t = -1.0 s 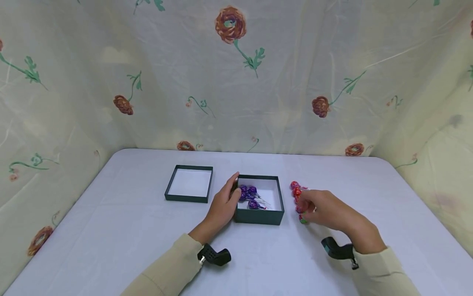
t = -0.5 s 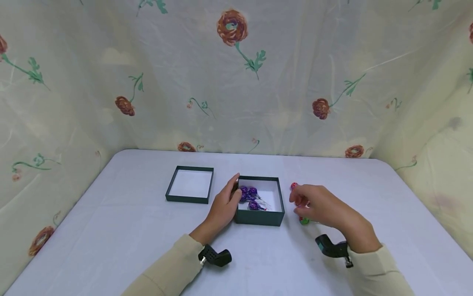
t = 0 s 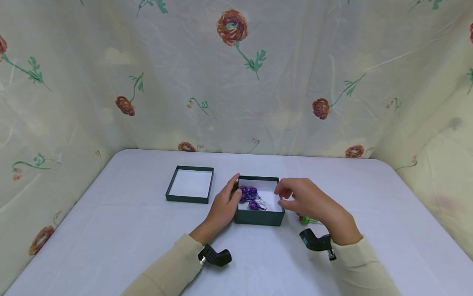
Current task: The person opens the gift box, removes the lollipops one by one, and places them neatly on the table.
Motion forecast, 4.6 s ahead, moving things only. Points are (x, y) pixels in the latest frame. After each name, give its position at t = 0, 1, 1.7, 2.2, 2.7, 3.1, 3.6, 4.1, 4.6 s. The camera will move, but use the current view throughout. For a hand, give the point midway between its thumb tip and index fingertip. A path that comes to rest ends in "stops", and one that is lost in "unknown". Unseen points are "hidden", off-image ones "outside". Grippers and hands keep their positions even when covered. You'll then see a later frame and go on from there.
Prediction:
right hand: (278, 197) (256, 198) (256, 202) (257, 202) (257, 202) (257, 202) (258, 200) (258, 200) (258, 196)

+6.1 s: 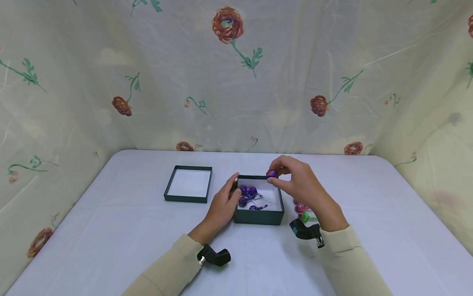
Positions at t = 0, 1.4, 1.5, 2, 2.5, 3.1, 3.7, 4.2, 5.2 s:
purple lollipop: (272, 174) (310, 174) (312, 176) (317, 183) (314, 187) (315, 188) hidden hidden (317, 188)
right hand: (272, 174) (309, 173) (310, 175) (314, 181) (313, 184) (313, 184) (302, 177) (279, 180) (254, 199)

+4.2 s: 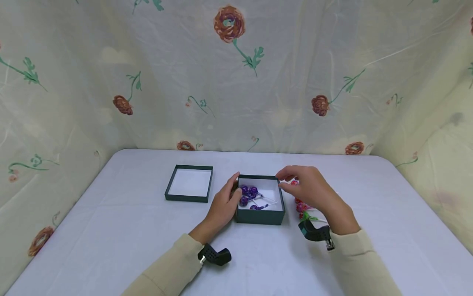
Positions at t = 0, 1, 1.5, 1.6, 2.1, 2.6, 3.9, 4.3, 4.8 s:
right hand: (280, 179) (255, 199) (259, 198) (259, 199) (259, 201) stops

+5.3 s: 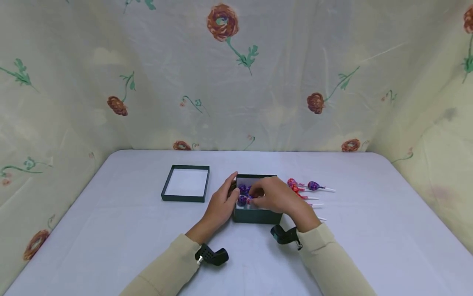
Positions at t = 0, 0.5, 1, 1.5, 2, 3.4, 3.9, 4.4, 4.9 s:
purple lollipop with pink patch: (251, 200) (275, 180) (311, 184) (316, 194) stops
purple lollipop: (242, 200) (242, 200) (242, 200) (242, 200) (242, 200) (242, 199) (243, 197) (254, 182) (300, 180)
right hand: (254, 196) (277, 179) (311, 181) (316, 190) (309, 183) (246, 194) (245, 195) (257, 179) (300, 179)

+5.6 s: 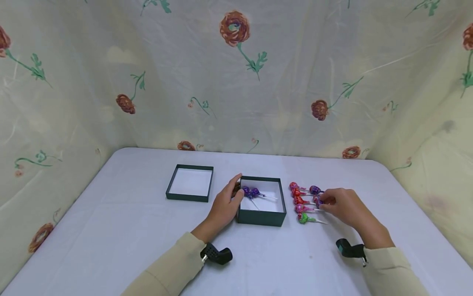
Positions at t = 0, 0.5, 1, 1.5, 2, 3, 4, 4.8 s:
purple lollipop: (255, 192) (255, 192) (255, 192) (255, 192) (255, 192) (252, 186) (319, 204) (326, 216)
right hand: (319, 201) (317, 199) (283, 181) (260, 186) (258, 190) (255, 184) (319, 201) (324, 212)

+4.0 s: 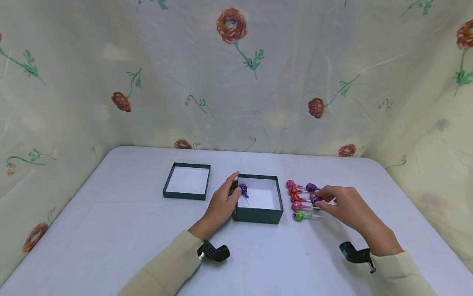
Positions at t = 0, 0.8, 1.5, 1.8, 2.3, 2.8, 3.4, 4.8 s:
purple lollipop: (316, 201) (322, 213) (322, 214) (322, 214) (322, 214) (322, 214) (322, 214) hidden
purple lollipop: (243, 190) (243, 190) (243, 190) (243, 190) (243, 189) (244, 189) (244, 191) (318, 208)
right hand: (316, 198) (321, 209) (277, 184) (255, 182) (247, 185) (247, 188) (246, 188) (315, 204)

